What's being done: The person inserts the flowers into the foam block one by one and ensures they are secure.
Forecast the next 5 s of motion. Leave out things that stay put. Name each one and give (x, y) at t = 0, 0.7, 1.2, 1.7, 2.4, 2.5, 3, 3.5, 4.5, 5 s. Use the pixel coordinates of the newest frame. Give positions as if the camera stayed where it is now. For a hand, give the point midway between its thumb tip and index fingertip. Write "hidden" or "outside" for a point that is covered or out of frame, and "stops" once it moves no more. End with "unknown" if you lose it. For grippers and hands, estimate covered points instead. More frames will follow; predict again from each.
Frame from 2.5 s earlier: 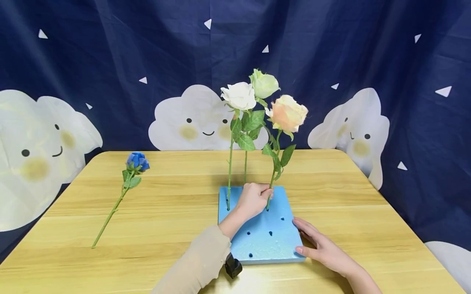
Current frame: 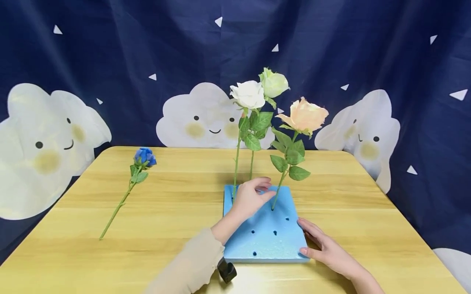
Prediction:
blue rose: (132, 185) (132, 185) (132, 185) (132, 185) (134, 186) (134, 186) (135, 177) (143, 154) (184, 144) (196, 141)
left hand: (272, 187) (193, 173) (134, 172) (115, 190) (123, 202) (123, 202) (129, 192) (145, 170) (189, 166) (199, 169)

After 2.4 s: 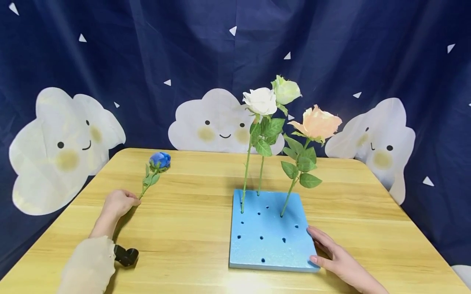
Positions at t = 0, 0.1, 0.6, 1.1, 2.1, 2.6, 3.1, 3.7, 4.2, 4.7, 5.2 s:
blue rose: (146, 187) (147, 187) (147, 178) (157, 156) (197, 147) (209, 145) (221, 145) (247, 150) (259, 157) (264, 163) (271, 171)
left hand: (135, 203) (135, 203) (140, 193) (157, 172) (200, 169) (210, 172) (223, 173) (244, 180) (258, 185) (262, 191) (269, 201)

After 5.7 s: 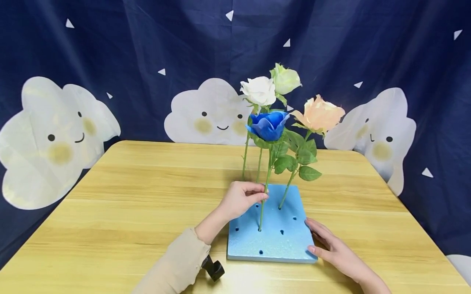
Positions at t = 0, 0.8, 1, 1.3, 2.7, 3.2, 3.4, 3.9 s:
blue rose: (269, 166) (270, 169) (268, 169) (266, 169) (272, 176) stops
left hand: (267, 195) (266, 200) (266, 201) (265, 201) (268, 211) (269, 213) stops

